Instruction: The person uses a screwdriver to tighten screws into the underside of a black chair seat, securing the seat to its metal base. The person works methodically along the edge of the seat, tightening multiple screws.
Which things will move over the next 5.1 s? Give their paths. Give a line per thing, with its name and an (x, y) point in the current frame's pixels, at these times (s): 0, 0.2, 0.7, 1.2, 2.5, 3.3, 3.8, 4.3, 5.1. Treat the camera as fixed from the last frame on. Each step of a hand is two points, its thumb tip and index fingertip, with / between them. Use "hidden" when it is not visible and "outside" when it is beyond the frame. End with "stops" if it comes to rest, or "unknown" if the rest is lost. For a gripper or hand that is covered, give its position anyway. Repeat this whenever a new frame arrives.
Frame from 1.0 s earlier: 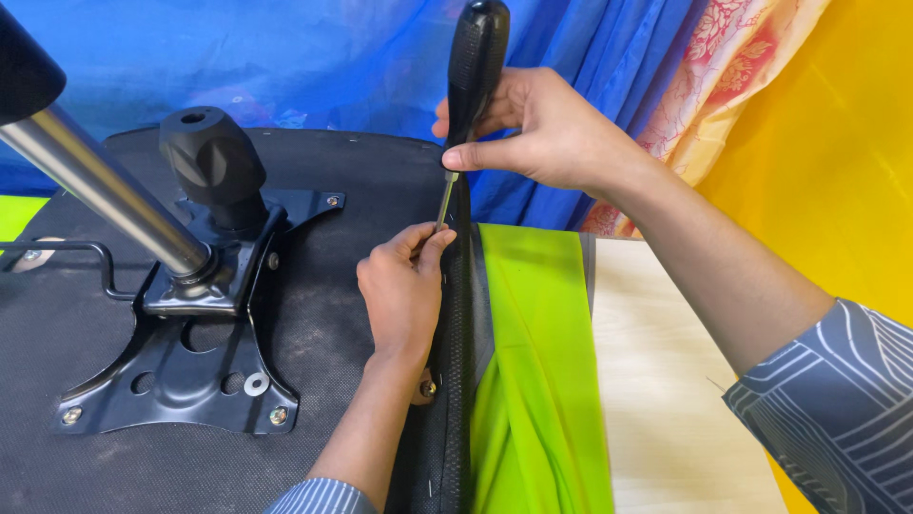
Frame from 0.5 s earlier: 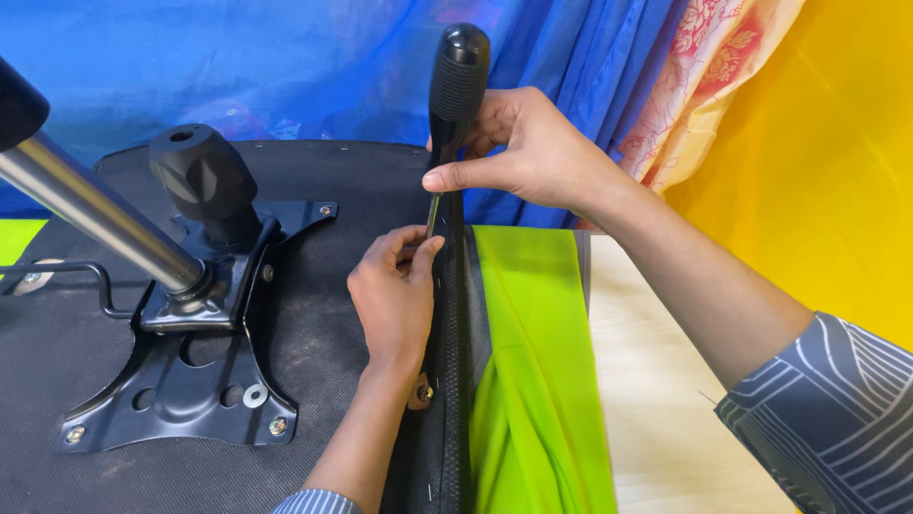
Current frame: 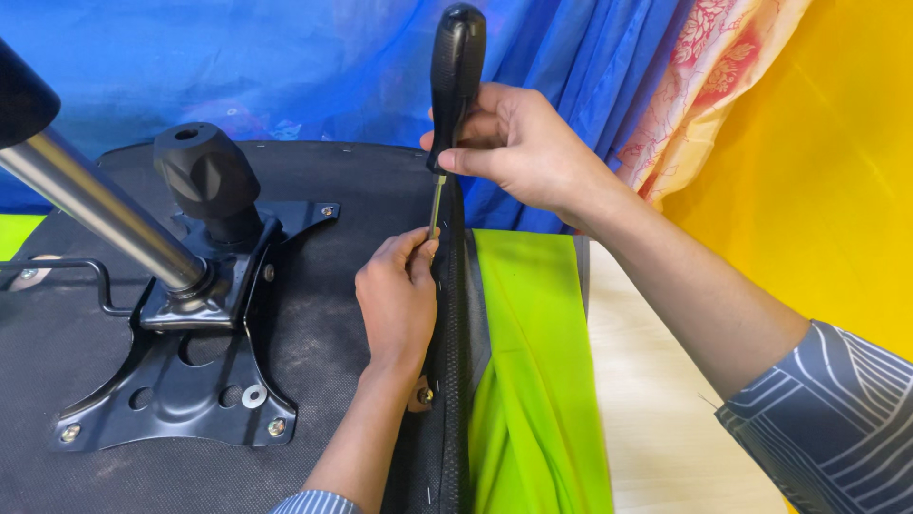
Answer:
black-handled screwdriver: (448, 123) (439, 128) (450, 129) (434, 132) (448, 138) (421, 135) (498, 145) (429, 135) (424, 143)
right hand: (444, 161)/(436, 126) (427, 177)/(439, 139) (434, 168)/(433, 122) (416, 185)/(419, 140) (411, 187)/(436, 148) (412, 179)/(415, 137) (431, 175)/(445, 167) (448, 168)/(420, 140) (407, 191)/(434, 167)

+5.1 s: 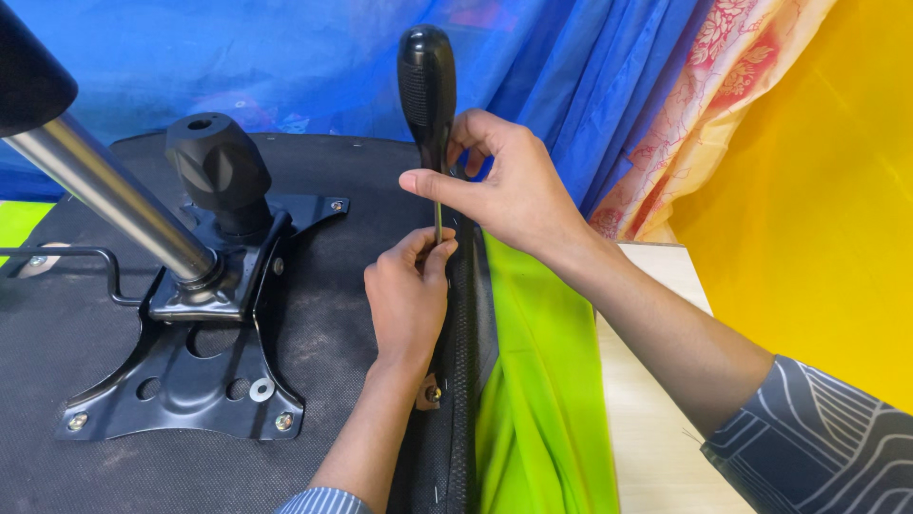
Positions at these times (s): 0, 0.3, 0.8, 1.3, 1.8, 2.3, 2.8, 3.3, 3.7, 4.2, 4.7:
black-handled screwdriver: (432, 137) (458, 135) (443, 149) (445, 138) (437, 137) (458, 122) (445, 143) (459, 130) (497, 135) (453, 138) (426, 130)
right hand: (414, 185)/(441, 162) (428, 170)/(432, 115) (414, 190)/(443, 163) (416, 175)/(430, 135) (442, 176)/(448, 128) (450, 156)/(459, 119) (443, 176)/(437, 127) (452, 155)/(457, 115) (487, 144)/(500, 116) (443, 172)/(462, 118) (420, 159)/(433, 122)

